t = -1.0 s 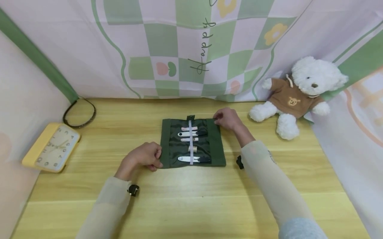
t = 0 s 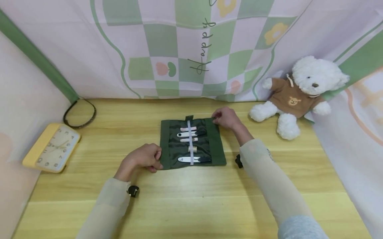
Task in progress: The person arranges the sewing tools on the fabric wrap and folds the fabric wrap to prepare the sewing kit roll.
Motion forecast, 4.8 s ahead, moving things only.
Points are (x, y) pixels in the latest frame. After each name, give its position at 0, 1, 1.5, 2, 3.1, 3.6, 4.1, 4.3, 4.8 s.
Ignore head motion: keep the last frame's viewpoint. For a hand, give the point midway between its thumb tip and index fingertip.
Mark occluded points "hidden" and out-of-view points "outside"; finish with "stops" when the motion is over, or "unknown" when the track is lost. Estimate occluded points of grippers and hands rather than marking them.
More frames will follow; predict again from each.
left hand: (167, 165) (170, 163) (179, 152) (182, 153) (177, 166) (176, 156) stops
right hand: (221, 119) (220, 120) (215, 129) (215, 147) (219, 160) (219, 152) (220, 149) (219, 150) (219, 153)

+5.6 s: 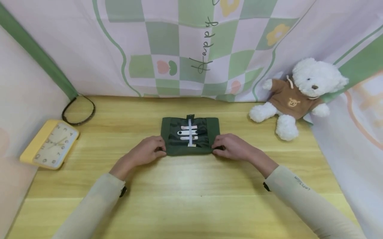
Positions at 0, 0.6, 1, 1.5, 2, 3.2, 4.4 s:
left hand: (174, 154) (173, 149) (174, 149) (175, 148) (179, 150) (178, 139) (179, 132)
right hand: (220, 151) (222, 148) (221, 144) (216, 144) (215, 148) (213, 136) (214, 130)

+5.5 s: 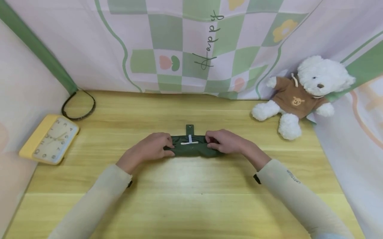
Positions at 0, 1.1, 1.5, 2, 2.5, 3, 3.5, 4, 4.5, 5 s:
left hand: (182, 153) (196, 147) (196, 145) stops
right hand: (216, 146) (213, 149) (208, 139) (200, 127) (200, 127) (201, 126) (202, 129) (201, 134) (201, 141) (199, 144)

